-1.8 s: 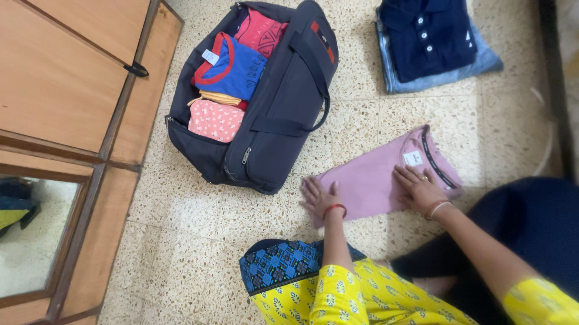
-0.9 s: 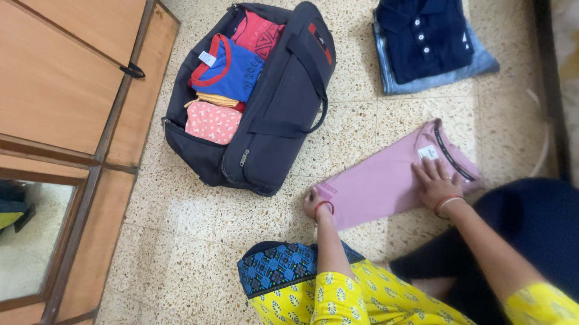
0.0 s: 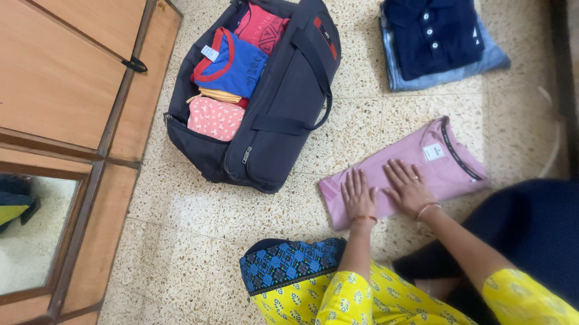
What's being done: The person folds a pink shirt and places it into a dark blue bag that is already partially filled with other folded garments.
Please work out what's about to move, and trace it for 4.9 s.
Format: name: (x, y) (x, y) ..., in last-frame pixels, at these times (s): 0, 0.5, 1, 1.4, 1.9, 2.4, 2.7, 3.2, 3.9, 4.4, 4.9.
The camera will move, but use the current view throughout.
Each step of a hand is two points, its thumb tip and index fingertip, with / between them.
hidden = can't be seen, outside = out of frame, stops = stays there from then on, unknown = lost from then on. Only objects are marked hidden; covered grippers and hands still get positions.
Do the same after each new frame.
left hand: (375, 185)/(361, 169) (364, 184)/(349, 170) (382, 194)/(373, 172) (375, 178)/(363, 161) (378, 181)/(369, 163) (363, 182)/(339, 168) (346, 185)/(320, 178) (339, 185)/(331, 176) (322, 181)/(320, 184) (368, 185)/(356, 169) (339, 186)/(323, 180)
right hand: (385, 189)/(387, 164) (393, 181)/(401, 157) (381, 182)/(378, 162) (382, 179)/(379, 158) (380, 179)/(378, 158) (390, 173)/(393, 150) (401, 170)/(413, 144) (407, 173)/(420, 146) (406, 175)/(415, 149) stops

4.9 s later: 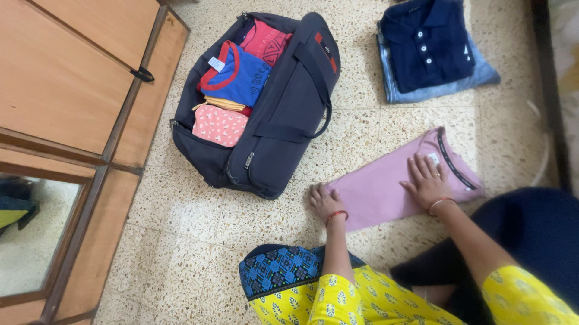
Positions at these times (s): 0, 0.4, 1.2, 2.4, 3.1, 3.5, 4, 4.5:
pink shirt: (401, 183) (401, 183) (401, 183) (416, 184) (397, 211) (399, 169) (398, 183) (400, 184)
left hand: (336, 192)/(321, 185) (333, 194)/(329, 190) (382, 192)/(365, 174) (379, 209)/(383, 206) (363, 201)/(364, 205) (336, 193)/(333, 191) (331, 203)/(320, 204) (337, 207)/(322, 210)
right hand: (401, 182)/(409, 157) (387, 193)/(388, 167) (383, 193)/(381, 168) (411, 195)/(389, 172) (414, 205)/(393, 184) (428, 172)/(425, 167) (417, 203)/(424, 189) (433, 192)/(419, 171)

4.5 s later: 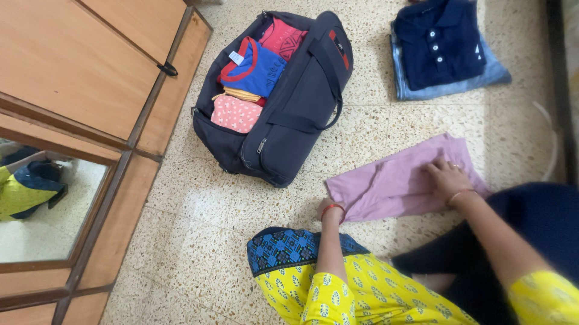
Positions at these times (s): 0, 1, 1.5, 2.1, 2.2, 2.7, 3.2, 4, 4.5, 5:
left hand: (343, 200)/(329, 203) (339, 199)/(330, 202) (337, 198)/(329, 199) (335, 198)/(327, 199) (335, 198)/(327, 200) (334, 195)/(326, 197) (343, 189)/(344, 181) (362, 174)/(357, 173) (433, 181)/(418, 174) (429, 183)/(430, 175)
right hand: (437, 188)/(424, 167) (435, 187)/(422, 171) (439, 178)/(425, 171) (433, 194)/(431, 187) (439, 192)/(433, 185) (428, 207)/(435, 199) (387, 201)/(383, 179) (393, 199)/(392, 173) (434, 165)/(428, 170) (430, 170)/(431, 176)

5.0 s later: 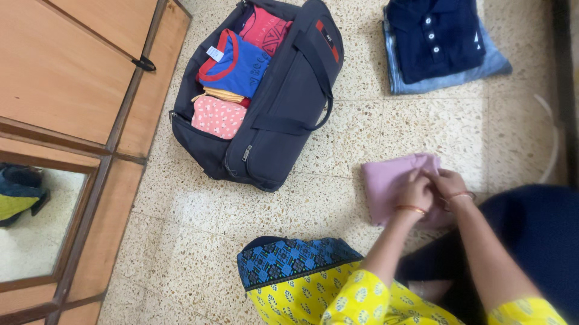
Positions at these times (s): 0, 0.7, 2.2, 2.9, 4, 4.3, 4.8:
pink shirt: (404, 190) (401, 189) (396, 196) (392, 177) (395, 183) (395, 186) (398, 191)
left hand: (425, 187)/(426, 178) (397, 196)/(392, 169) (381, 192)/(366, 185) (395, 203)/(399, 190) (391, 213)/(369, 190) (392, 215)/(368, 191) (387, 192)/(373, 190)
right hand: (425, 170)/(427, 176) (412, 176)/(419, 159) (394, 185)/(414, 162) (430, 164)/(417, 169) (373, 192)/(370, 170) (370, 183)/(373, 159) (385, 183)/(382, 169)

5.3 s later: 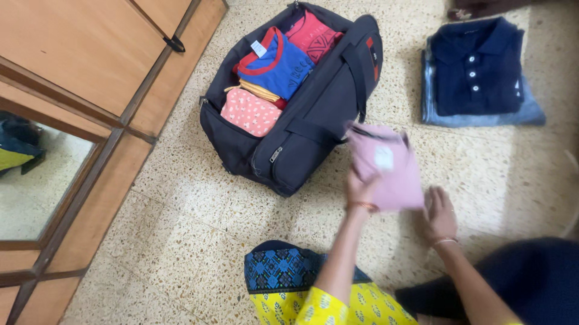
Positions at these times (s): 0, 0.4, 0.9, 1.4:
pink shirt: (386, 169) (255, 97) (253, 91) (247, 95)
left hand: (381, 173)/(359, 157) (250, 107)/(220, 113) (235, 104)/(202, 92) (328, 80)/(312, 85)
right hand: (419, 204)/(431, 186) (404, 204)/(417, 182) stops

